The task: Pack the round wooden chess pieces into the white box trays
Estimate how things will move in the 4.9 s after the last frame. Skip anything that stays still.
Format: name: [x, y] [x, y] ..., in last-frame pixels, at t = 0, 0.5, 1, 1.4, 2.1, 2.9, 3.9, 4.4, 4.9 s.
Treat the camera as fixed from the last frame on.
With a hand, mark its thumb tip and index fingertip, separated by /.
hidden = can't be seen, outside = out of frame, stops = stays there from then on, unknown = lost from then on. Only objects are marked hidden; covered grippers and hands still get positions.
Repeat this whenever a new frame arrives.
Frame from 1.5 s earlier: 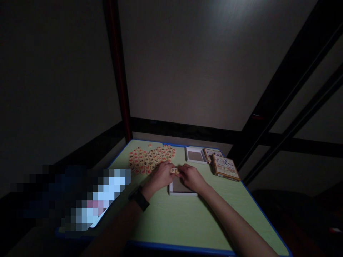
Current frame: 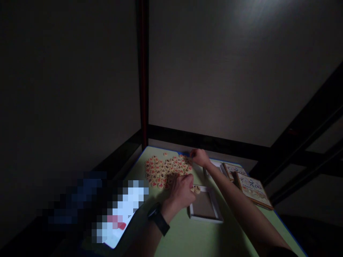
round wooden chess piece: hidden hidden hidden hidden hidden [190, 166] [208, 186] [205, 181] [199, 186]
left hand: [187, 191]/[190, 190] [196, 198]/[199, 194] [205, 208]/[204, 209] [208, 210]/[206, 209] [207, 209]/[204, 197] [184, 169]/[187, 174] [199, 184]/[202, 178] [196, 178]/[196, 177] [200, 181]/[198, 185]
right hand: [193, 160]/[189, 157] [188, 159]/[188, 158] [186, 160]/[186, 159] [164, 159]/[160, 158] unknown

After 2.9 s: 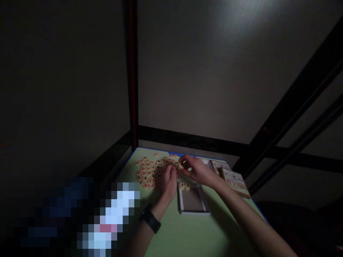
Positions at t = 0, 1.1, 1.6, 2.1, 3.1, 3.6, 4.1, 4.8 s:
round wooden chess piece: [181, 165] [197, 183] [195, 179] [190, 183] [184, 189] stops
left hand: [175, 168]/[178, 173] [189, 181]/[192, 176] [186, 176]/[186, 175] [190, 178]/[189, 182] [177, 179]/[176, 184] [178, 179]/[176, 184] unknown
right hand: [181, 170]/[179, 164] [193, 184]/[192, 179] [195, 182]/[191, 177] [192, 186]/[187, 183] [186, 194]/[181, 189] [181, 195]/[178, 190] [195, 192]/[187, 182] [194, 191]/[186, 185]

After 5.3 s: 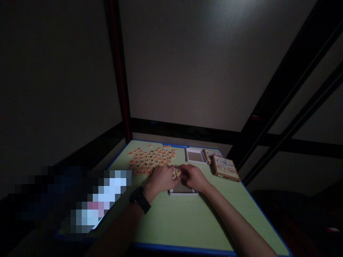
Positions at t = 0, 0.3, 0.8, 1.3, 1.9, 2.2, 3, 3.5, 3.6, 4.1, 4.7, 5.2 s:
round wooden chess piece: hidden hidden hidden hidden hidden hidden hidden hidden [169, 150] [183, 162] [185, 165] [186, 166]
round wooden chess piece: hidden hidden hidden hidden hidden hidden hidden hidden [165, 150] [179, 162] [181, 164] [181, 165]
left hand: [175, 177]/[173, 172] [175, 177]/[173, 172] [169, 164]/[168, 162] [188, 182]/[186, 186] [189, 182]/[186, 186] [188, 180]/[185, 186] [182, 173]/[180, 181] [167, 158]/[167, 162] [166, 156]/[167, 157] [181, 159]/[179, 164] [177, 156]/[174, 163] [181, 159]/[178, 166]
right hand: [185, 177]/[177, 172] [186, 177]/[178, 170] [189, 161]/[185, 161] [176, 153]/[173, 155] [171, 154]/[168, 149] [168, 149]/[166, 150] [154, 153]/[152, 154] [162, 148]/[160, 146] [170, 151]/[167, 148] [180, 165]/[178, 160] [182, 168]/[178, 162] [180, 168]/[179, 165]

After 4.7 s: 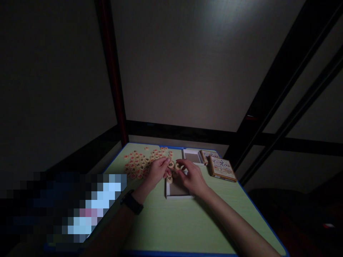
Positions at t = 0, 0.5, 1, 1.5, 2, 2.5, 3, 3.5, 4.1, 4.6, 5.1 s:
round wooden chess piece: [182, 167] [182, 168] [180, 172] [178, 176] [175, 179] [175, 180] [175, 181] hidden hidden hidden hidden
round wooden chess piece: [177, 166] [177, 167] [177, 168] [170, 160] [171, 160] [171, 161] [173, 166] [176, 172] [175, 178] stops
left hand: [174, 158]/[171, 165] [177, 161]/[175, 168] [178, 166]/[178, 167] [172, 159]/[171, 162] [172, 159]/[172, 163] [173, 160]/[172, 164] [173, 163]/[175, 164] [175, 168]/[181, 165] [167, 170]/[164, 174] [170, 172]/[166, 178] [170, 173]/[167, 178]
right hand: [179, 170]/[175, 164] [177, 170]/[176, 167] [176, 171]/[177, 167] [175, 188]/[179, 183] [180, 185]/[178, 182] [178, 183]/[177, 183] [177, 177]/[178, 174] [176, 176]/[178, 173] [177, 183]/[179, 180] stops

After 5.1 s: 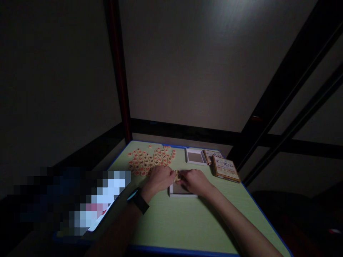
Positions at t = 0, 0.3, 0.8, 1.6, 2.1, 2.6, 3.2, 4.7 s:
left hand: [173, 171]/[170, 177] [172, 170]/[170, 176] [147, 150]/[149, 150] [146, 156]/[150, 153] [151, 152]/[150, 152] [153, 163]/[158, 164] [156, 160]/[160, 162] [172, 163]/[170, 164]
right hand: [180, 181]/[182, 179] [180, 182]/[182, 180] [186, 161]/[188, 171] [185, 164]/[187, 173] [184, 165]/[187, 173] [184, 165]/[186, 173] [184, 165]/[187, 173] [178, 188]/[175, 189]

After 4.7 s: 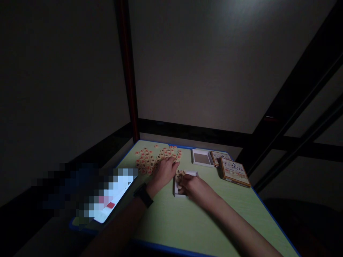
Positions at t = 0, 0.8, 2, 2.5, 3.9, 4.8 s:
round wooden chess piece: hidden hidden [184, 171] [183, 170] [180, 181] hidden
left hand: [177, 163]/[176, 165] [179, 165]/[176, 166] [186, 164]/[181, 172] [184, 166]/[178, 174] [179, 163]/[176, 172] [172, 162]/[172, 163]
right hand: [183, 188]/[180, 189] [182, 187]/[179, 185] [184, 173]/[183, 170] [185, 174]/[183, 170] [182, 187]/[178, 182] [193, 166]/[192, 164]

